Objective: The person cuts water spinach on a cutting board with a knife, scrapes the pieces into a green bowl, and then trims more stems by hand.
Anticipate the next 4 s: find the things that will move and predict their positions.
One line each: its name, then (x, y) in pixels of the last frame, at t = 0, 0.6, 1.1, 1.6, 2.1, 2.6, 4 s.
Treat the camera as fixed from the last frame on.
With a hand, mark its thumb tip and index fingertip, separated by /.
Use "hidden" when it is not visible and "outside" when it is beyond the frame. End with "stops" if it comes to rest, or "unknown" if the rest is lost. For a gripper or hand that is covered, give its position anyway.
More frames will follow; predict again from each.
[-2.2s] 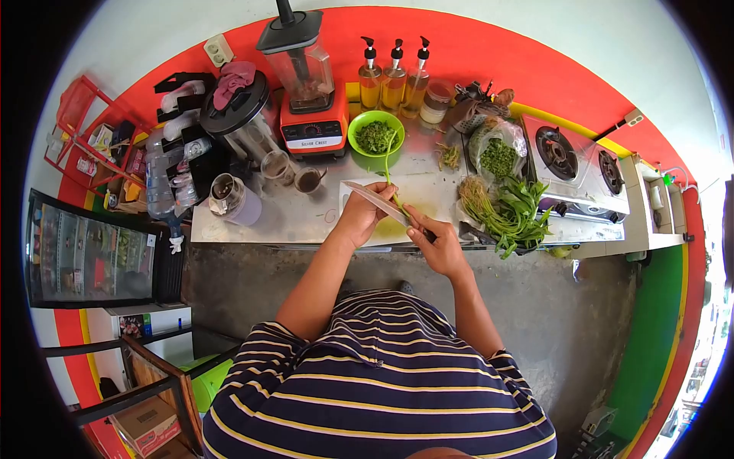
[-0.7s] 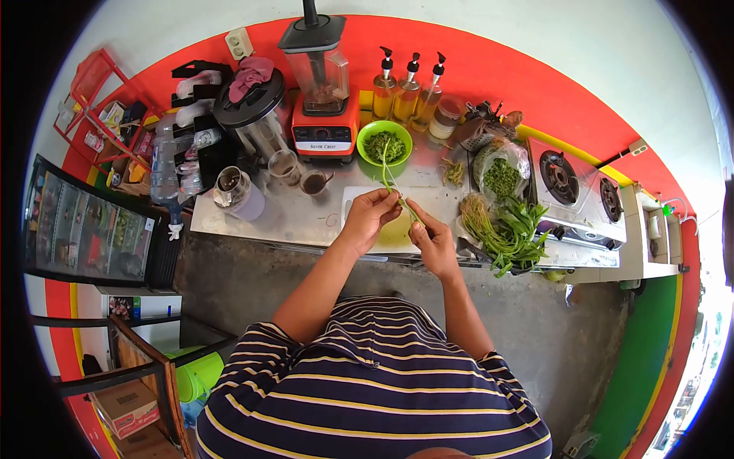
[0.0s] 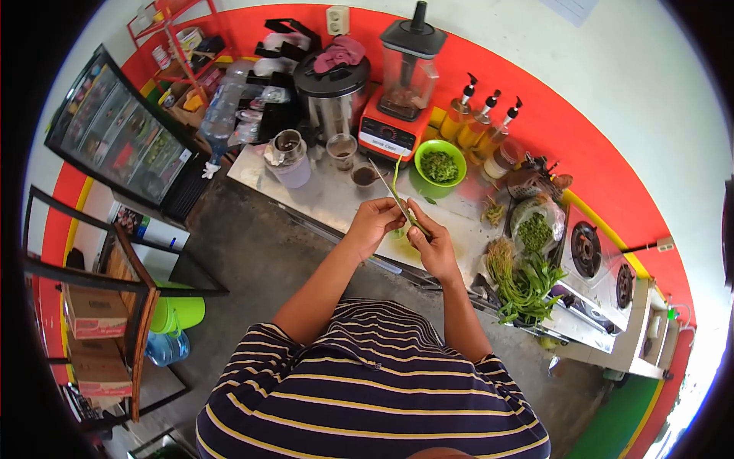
kitchen knife: (398, 201) (381, 206) (370, 206) (367, 210) (365, 218) (342, 225) (419, 219)
water spinach stem: (397, 195) (381, 196) (375, 199) (381, 203) (378, 208) (359, 213) (379, 224)
left hand: (400, 203)/(406, 204) (377, 196)/(382, 195) (374, 205)/(383, 202) (375, 208)/(384, 205) (373, 202)/(379, 204) (352, 205)/(360, 206) (378, 218)/(384, 218)
right hand: (409, 225)/(410, 200) (395, 231)/(393, 206) (384, 229)/(383, 203) (387, 235)/(386, 208) (386, 242)/(389, 207) (370, 244)/(367, 210) (424, 229)/(416, 239)

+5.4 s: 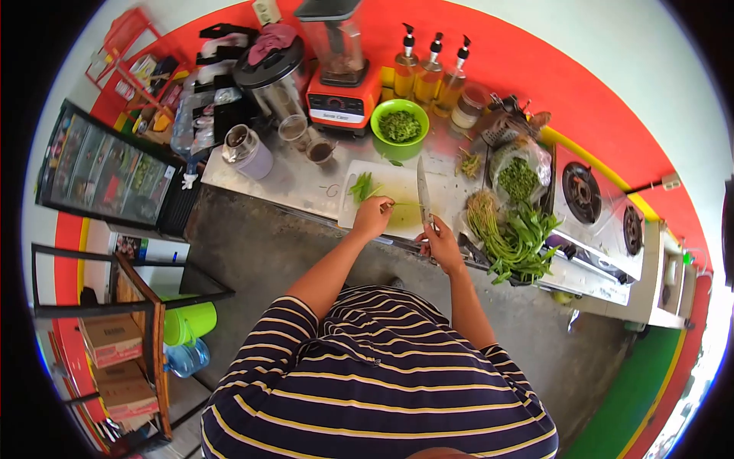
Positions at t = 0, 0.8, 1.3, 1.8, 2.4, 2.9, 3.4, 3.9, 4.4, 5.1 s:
kitchen knife: (423, 201) (431, 219) (429, 219) (427, 218) (425, 210) (423, 207) (422, 205) (422, 209) (419, 203) (418, 202)
water spinach stem: (392, 203) (398, 213) (399, 212) (396, 212) (395, 214) (400, 214) (399, 210) (405, 210) stops
left hand: (392, 207)/(392, 200) (412, 222)/(422, 213) (411, 225)/(420, 212) (413, 224)/(419, 211) (412, 227)/(417, 216) (413, 229)/(419, 212) (411, 219)/(417, 216) (414, 212)/(415, 210) (414, 212)/(415, 210) (406, 210)/(410, 209)
right hand: (425, 222)/(423, 214) (429, 240)/(436, 246) (425, 236)/(433, 241) (422, 236)/(431, 240) (421, 233)/(433, 233) (422, 230)/(431, 233) (420, 229)/(430, 230) (421, 232)/(432, 232) (419, 228)/(428, 227) (421, 229)/(428, 225)

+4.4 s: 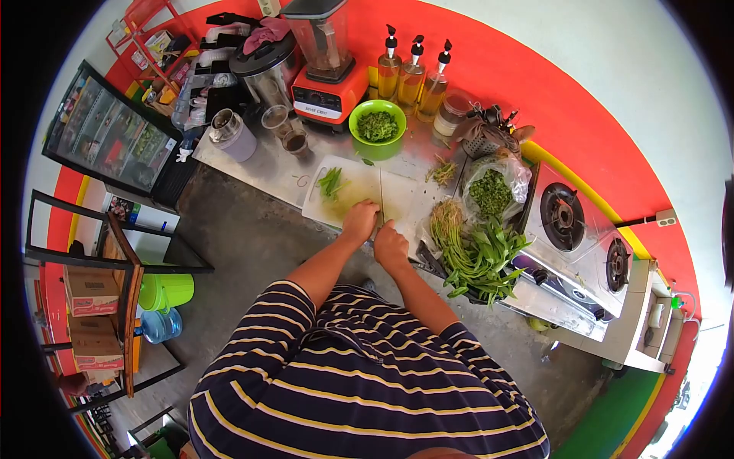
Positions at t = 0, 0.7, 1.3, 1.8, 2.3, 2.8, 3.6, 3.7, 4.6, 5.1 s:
kitchen knife: (382, 203) (381, 203) (378, 196) (376, 200) (374, 205) (371, 203) (371, 203) (371, 203) (367, 203) (363, 201)
water spinach stem: (368, 208) (366, 210) (364, 207) (359, 205) (355, 207) stops
left hand: (375, 211)/(376, 209) (368, 209)/(372, 208) (368, 209)/(371, 208) (362, 207)/(365, 207) (356, 210)/(362, 212) (357, 210)/(360, 211) (347, 213)/(356, 214) stops
right hand: (378, 228)/(388, 229) (380, 230)/(388, 227) (375, 223)/(386, 221) (371, 227)/(382, 224) (365, 233)/(377, 232) (359, 240)/(373, 231) (357, 246)/(376, 232) (357, 245)/(375, 231) (356, 243)/(370, 232) (357, 239)/(371, 225)

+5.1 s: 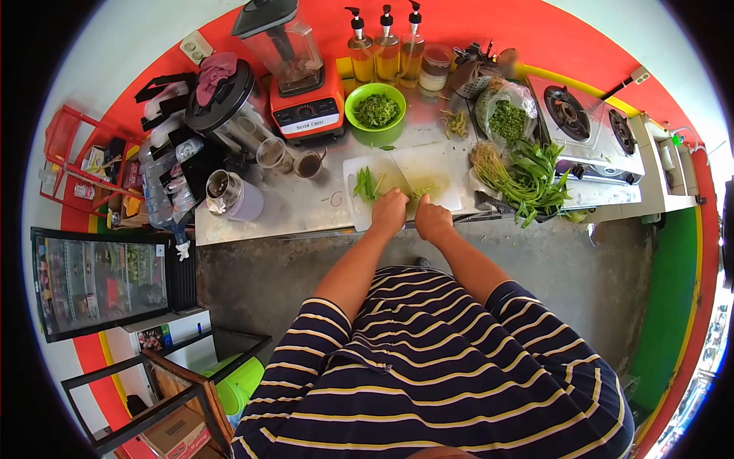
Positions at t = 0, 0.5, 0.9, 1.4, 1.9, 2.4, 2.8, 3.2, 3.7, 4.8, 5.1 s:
right hand: (424, 222)/(429, 203) (420, 226)/(425, 205) (416, 233)/(421, 212) (413, 225)/(421, 208) (414, 227)/(422, 210) (416, 232)/(421, 215) (414, 233)/(420, 216) (408, 236)/(417, 218) (411, 224)/(417, 208) (422, 215)/(430, 207) (426, 218)/(431, 205)

